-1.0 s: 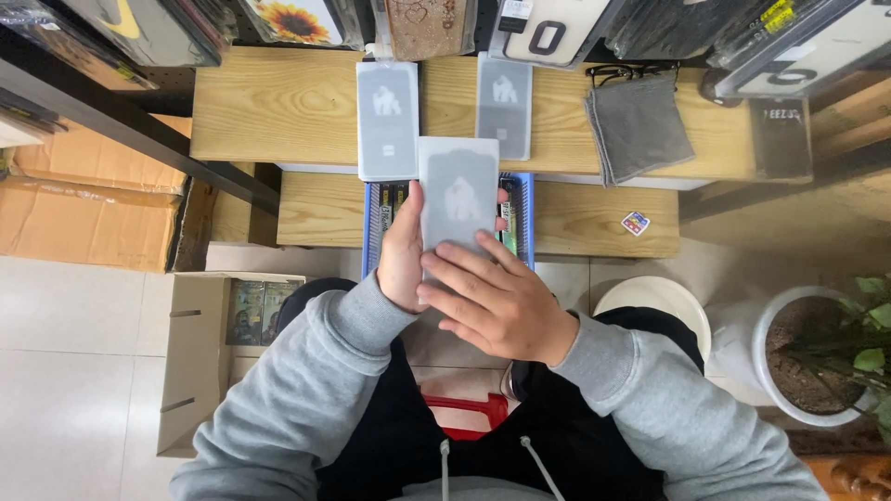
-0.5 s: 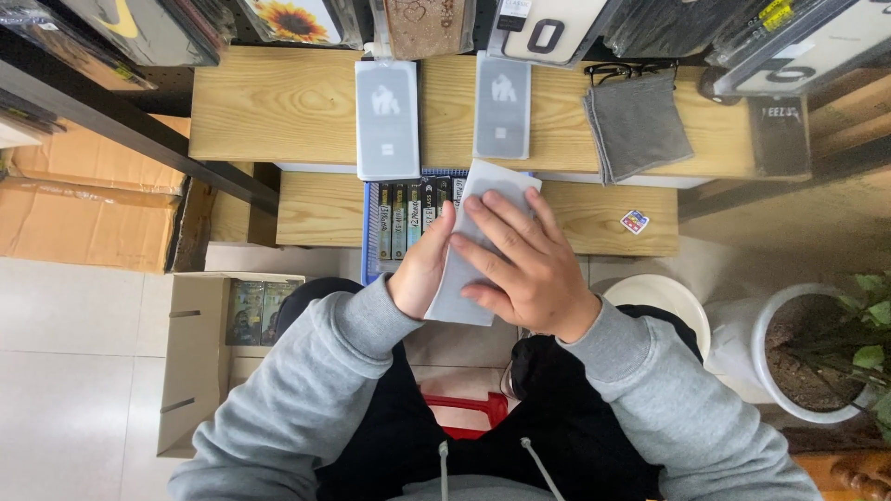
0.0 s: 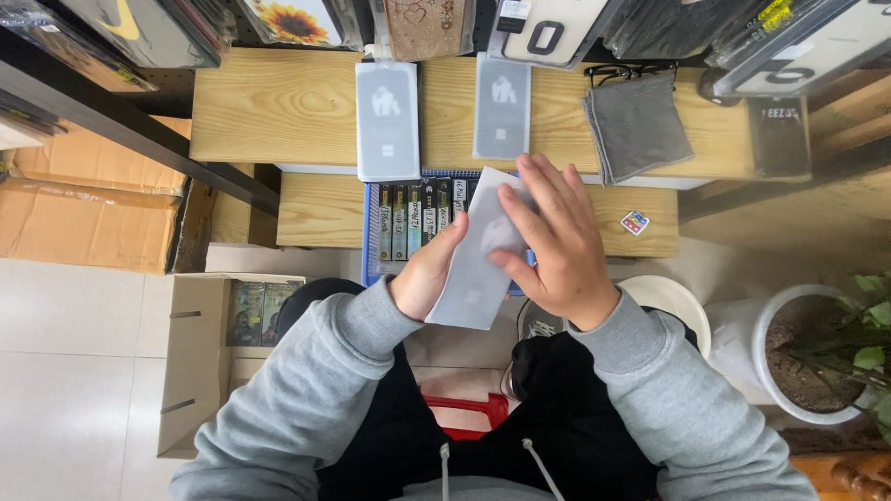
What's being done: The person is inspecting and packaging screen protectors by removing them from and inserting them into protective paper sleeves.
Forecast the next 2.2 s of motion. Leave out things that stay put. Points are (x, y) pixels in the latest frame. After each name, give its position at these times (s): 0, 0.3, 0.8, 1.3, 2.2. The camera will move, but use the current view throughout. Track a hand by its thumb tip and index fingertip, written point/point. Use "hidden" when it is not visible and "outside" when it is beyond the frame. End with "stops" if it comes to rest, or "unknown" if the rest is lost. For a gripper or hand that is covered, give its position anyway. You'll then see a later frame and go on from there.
screen protector in white paper sleeve: (480, 248) (466, 230) (467, 233) (475, 260) (477, 239)
left hand: (462, 218)/(517, 234) (436, 187)/(502, 198) (437, 204)/(506, 219) (465, 209)/(525, 222) (476, 219)/(486, 191)
right hand: (489, 254)/(496, 187) (466, 299)/(459, 248) (447, 327)/(432, 293) (469, 289)/(465, 226) (513, 217)/(504, 206)

